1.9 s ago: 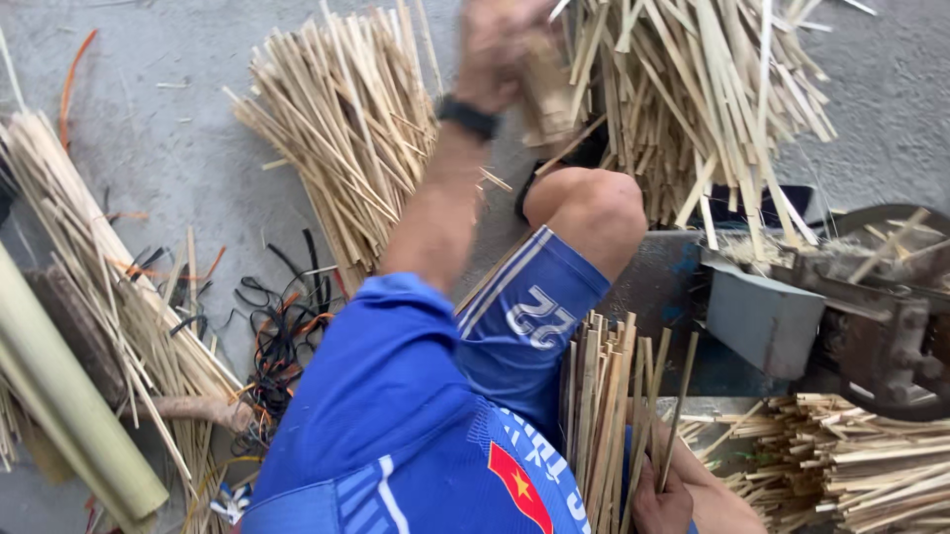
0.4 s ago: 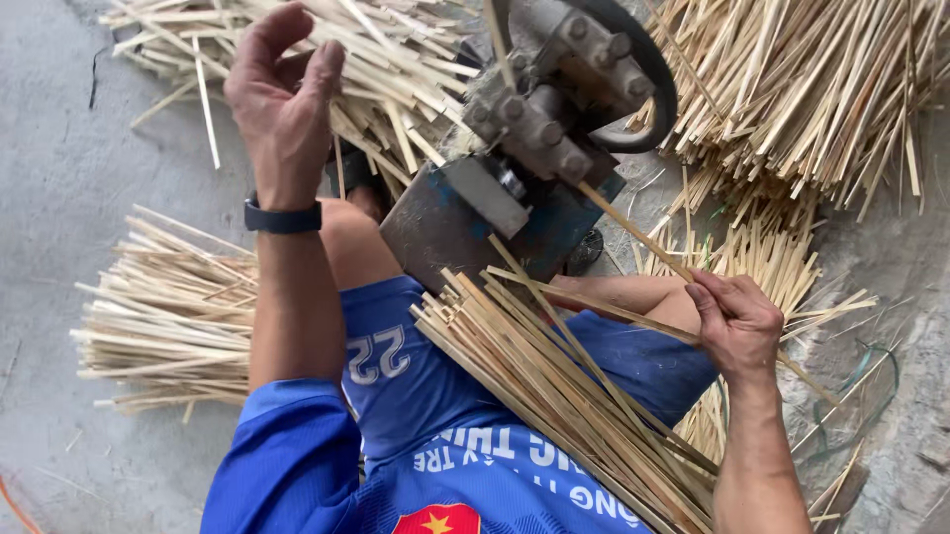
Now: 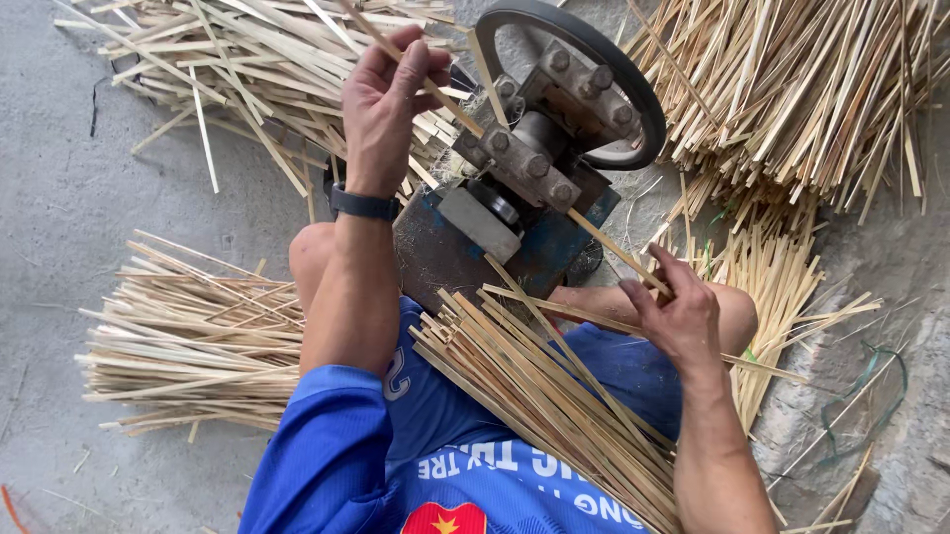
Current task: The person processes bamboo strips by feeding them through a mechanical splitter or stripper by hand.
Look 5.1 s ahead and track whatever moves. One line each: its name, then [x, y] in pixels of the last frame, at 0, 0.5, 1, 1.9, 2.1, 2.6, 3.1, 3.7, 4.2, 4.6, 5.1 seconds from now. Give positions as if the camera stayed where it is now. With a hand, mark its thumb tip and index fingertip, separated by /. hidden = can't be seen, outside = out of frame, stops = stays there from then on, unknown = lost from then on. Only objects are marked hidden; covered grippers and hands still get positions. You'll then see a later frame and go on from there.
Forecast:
large bundle of bamboo strips: [557, 412] [557, 412] [557, 412] [557, 412] [557, 412] [557, 412] [557, 412] [526, 393] [532, 402] [562, 357] [568, 350]
handful of split bamboo strips: hidden hidden [354, 34] [336, 43] [358, 48] [351, 70] [373, 68] [172, 181] [381, 213] [327, 236] [265, 178]
single bamboo strip: [482, 136] [333, 25] hidden hidden hidden hidden hidden hidden hidden hidden hidden
single bamboo strip: [638, 331] [697, 329] [605, 245] hidden hidden hidden hidden hidden hidden hidden hidden
single bamboo strip: hidden hidden hidden [592, 234] [455, 116] hidden hidden hidden hidden hidden hidden
single bamboo strip: hidden hidden hidden hidden hidden [663, 288] [479, 130] hidden hidden hidden hidden
left hand: [411, 50]/[411, 24] [353, 25]/[374, 11] [376, 31]/[392, 41] [350, 34]/[373, 38] [381, 37]/[397, 49] [328, 34]/[366, 39] [395, 41]/[411, 57] [263, 223]/[294, 233] [465, 383]/[449, 370] [432, 322]/[424, 332] [355, 250]/[352, 258]
right hand: [627, 285]/[643, 257] [708, 330]/[707, 327] [637, 269]/[636, 256] [625, 286]/[651, 249] [610, 349]/[611, 328] [668, 308]/[672, 295] [615, 295]/[627, 269] [539, 408]/[527, 355] [523, 424]/[509, 335] [541, 334]/[566, 265] [581, 315]/[588, 295]

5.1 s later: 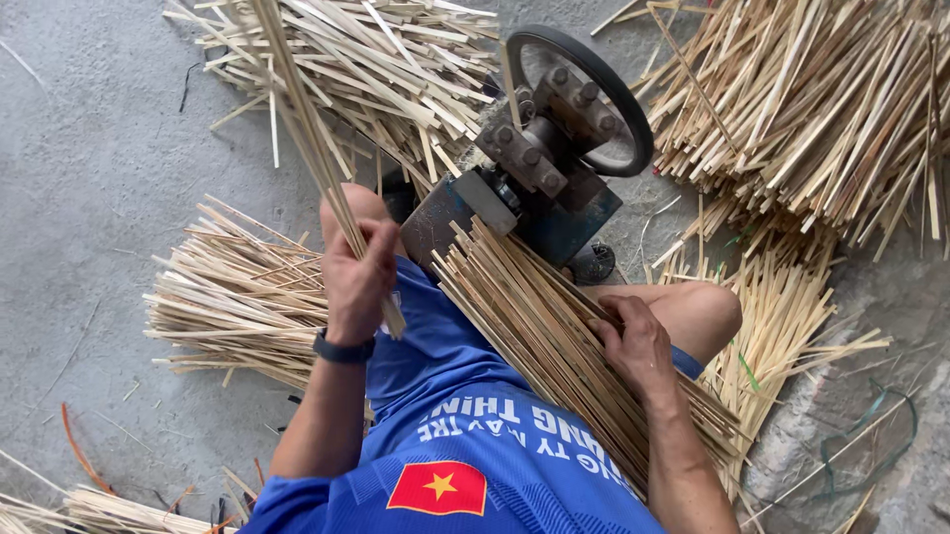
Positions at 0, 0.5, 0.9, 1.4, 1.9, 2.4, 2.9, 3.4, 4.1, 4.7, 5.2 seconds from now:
handful of split bamboo strips: [319, 156] [350, 80] [385, 51] [359, 98] [347, 97] [158, 70] [258, 52] [316, 89] [352, 98] [414, 71] [362, 70]
single bamboo strip: hidden hidden hidden hidden hidden hidden hidden hidden [659, 304] [422, 52] hidden
left hand: [387, 228]/[384, 236] [391, 100]/[393, 111] [429, 71]/[423, 83] [415, 132]/[406, 130] [398, 137]/[389, 117] [257, 65]/[215, 17] [298, 38]/[310, 45] [351, 102]/[366, 114] [389, 112]/[395, 117] [439, 59]/[446, 67] [372, 46]/[396, 53]
right hand: [594, 320]/[603, 302] [645, 326]/[644, 322] [629, 339]/[636, 329] [603, 302]/[613, 290] [542, 298]/[550, 320] [572, 317]/[582, 348] [591, 305]/[595, 309] [653, 340]/[650, 332] [657, 312]/[668, 306] [605, 334]/[609, 322] [672, 335]/[671, 332]

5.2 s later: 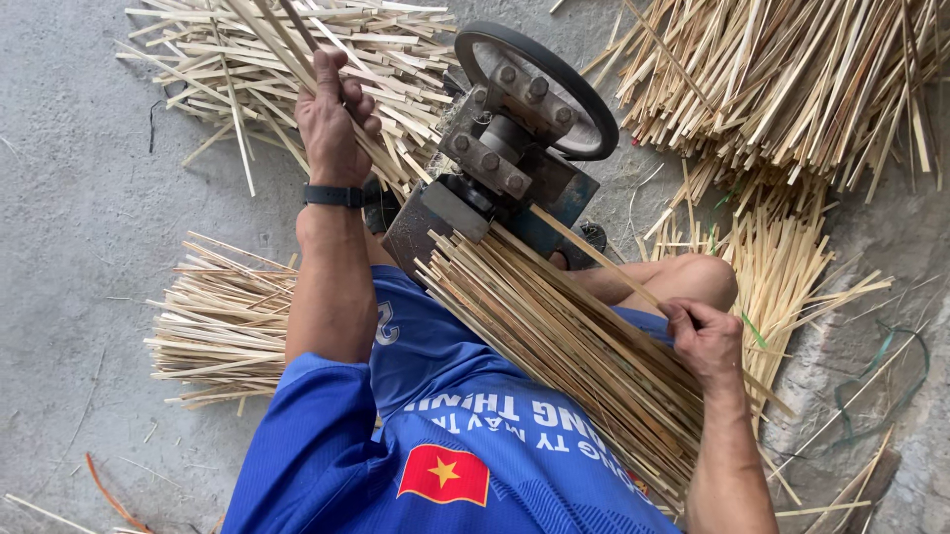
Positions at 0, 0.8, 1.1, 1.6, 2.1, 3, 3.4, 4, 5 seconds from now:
handful of split bamboo strips: [312, 82] [373, 76] [321, 76] [365, 77] [318, 77] [314, 83] [369, 86] [324, 78] [358, 73]
single bamboo strip: [653, 301] [431, 116] hidden hidden hidden hidden hidden hidden hidden
single bamboo strip: hidden hidden [648, 285] [448, 128] hidden hidden hidden hidden hidden
single bamboo strip: hidden hidden hidden hidden hidden [650, 292] [561, 210] hidden hidden
left hand: [316, 57]/[344, 59] [397, 66]/[410, 80] [314, 48]/[343, 57] [387, 71]/[399, 85] [299, 38]/[333, 49] [304, 45]/[333, 54] [389, 68]/[398, 76] [308, 37]/[336, 43] [365, 47]/[381, 60]
right hand: [664, 305]/[664, 302] [604, 317]/[603, 305] [651, 294]/[653, 289] [608, 300]/[618, 282] [658, 290]/[658, 283] [651, 298]/[647, 292] [606, 254]/[611, 240] [623, 313]/[622, 305] [638, 308]/[636, 297]

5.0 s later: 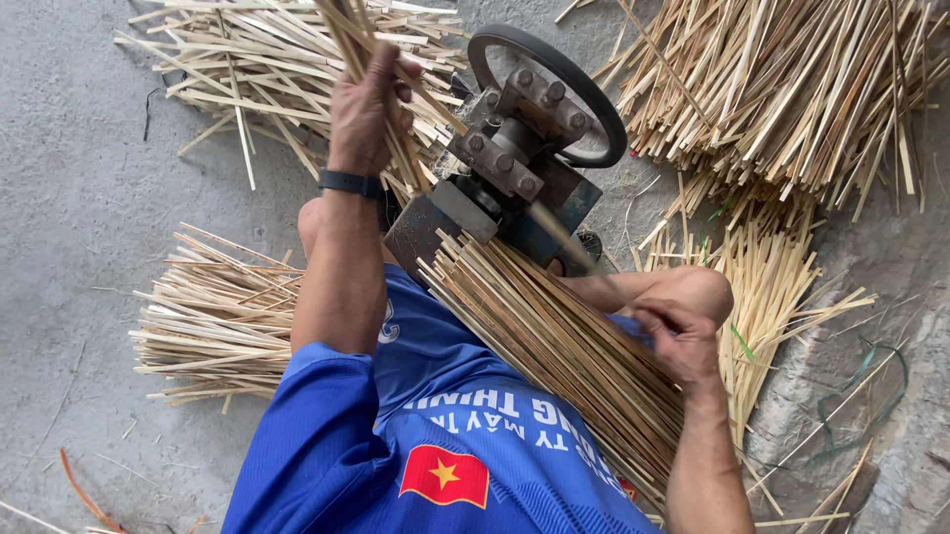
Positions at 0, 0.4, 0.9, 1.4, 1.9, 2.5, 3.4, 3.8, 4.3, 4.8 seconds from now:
handful of split bamboo strips: [371, 74] [345, 53] [349, 36] [342, 28] [373, 29] [372, 69] [353, 81] [388, 74] [348, 84] [382, 79]
left hand: [380, 49]/[394, 63] [373, 52]/[394, 73] [391, 66]/[413, 82] [388, 67]/[404, 85] [411, 67]/[426, 71] [400, 74]/[403, 73] [373, 68]/[377, 69] [415, 73]/[422, 73] [346, 46]/[355, 52] [414, 80]/[410, 73]
right hand: [634, 318]/[632, 308] [624, 277]/[626, 259] [627, 291]/[632, 276] [630, 265]/[635, 249] [644, 300]/[647, 295] [625, 288]/[633, 271] [630, 286]/[633, 276] [606, 330]/[606, 322] [655, 315]/[652, 307] [618, 285]/[626, 272]

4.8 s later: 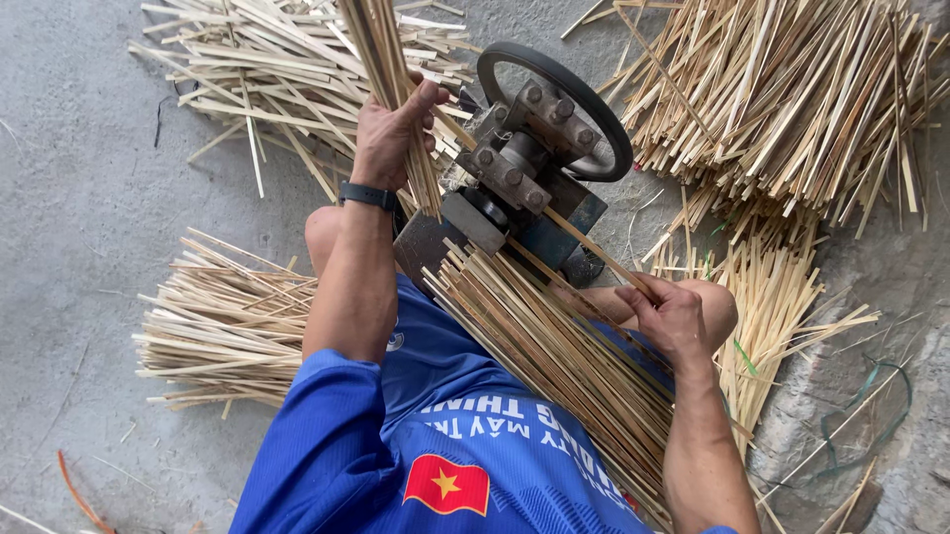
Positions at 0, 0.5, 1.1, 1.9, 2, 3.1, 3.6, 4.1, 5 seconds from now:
handful of split bamboo strips: [393, 82] [362, 88] [404, 81] [380, 81] [390, 83] [378, 30] [328, 41] [343, 36] [376, 63]
left hand: [425, 83]/[421, 76] [371, 54]/[380, 57] [430, 77]/[426, 65] [407, 82]/[402, 78] [422, 86]/[414, 77] [441, 92]/[440, 81] [380, 77]/[391, 72] [404, 102]/[401, 87] [399, 71]/[418, 72]
right hand: [623, 291]/[631, 278] [654, 306]/[651, 299] [600, 333]/[600, 323] [613, 283]/[623, 264] [603, 322]/[610, 308] [607, 310]/[615, 291] [647, 291]/[656, 276] [658, 279]/[662, 269] [610, 340]/[611, 333]

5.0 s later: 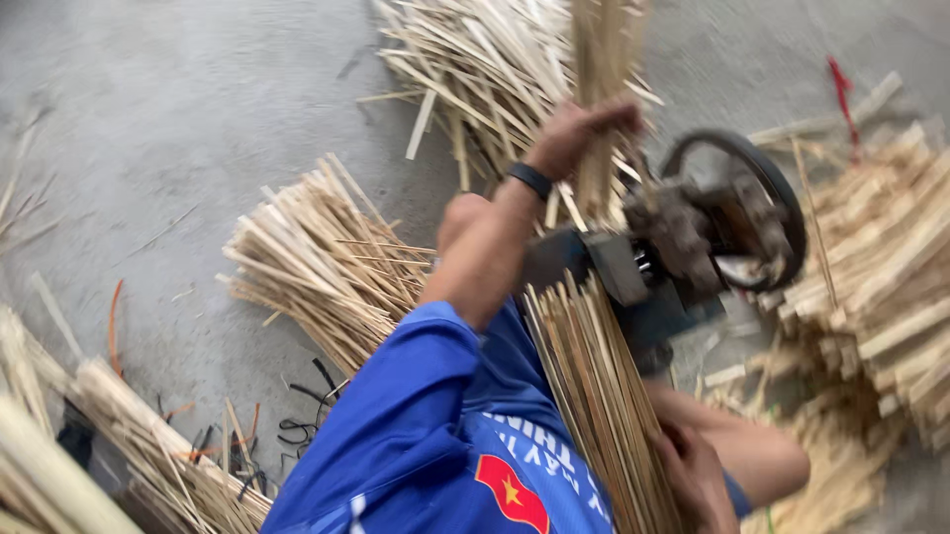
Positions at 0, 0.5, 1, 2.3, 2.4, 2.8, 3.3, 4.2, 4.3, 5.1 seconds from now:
handful of split bamboo strips: [601, 89] [569, 89] [598, 95] [616, 111] [616, 114] [608, 99] [597, 106] [603, 101] [607, 103] [591, 104]
left hand: [622, 105]/[629, 113] [594, 87]/[593, 83] [627, 126]/[618, 101] [646, 122]/[644, 113] [644, 119]/[646, 116] [623, 80]/[625, 93] [628, 111]/[621, 93] [639, 110]/[639, 98] [645, 115]/[646, 107] [626, 101]/[626, 88]
right hand: [658, 431]/[658, 425] [675, 415]/[680, 404] [739, 403]/[738, 396] [665, 428]/[667, 423] [682, 441]/[681, 435] [754, 446]/[755, 441] [712, 406]/[719, 393] [708, 383]/[715, 368] [689, 402]/[696, 388] [710, 397]/[710, 383]

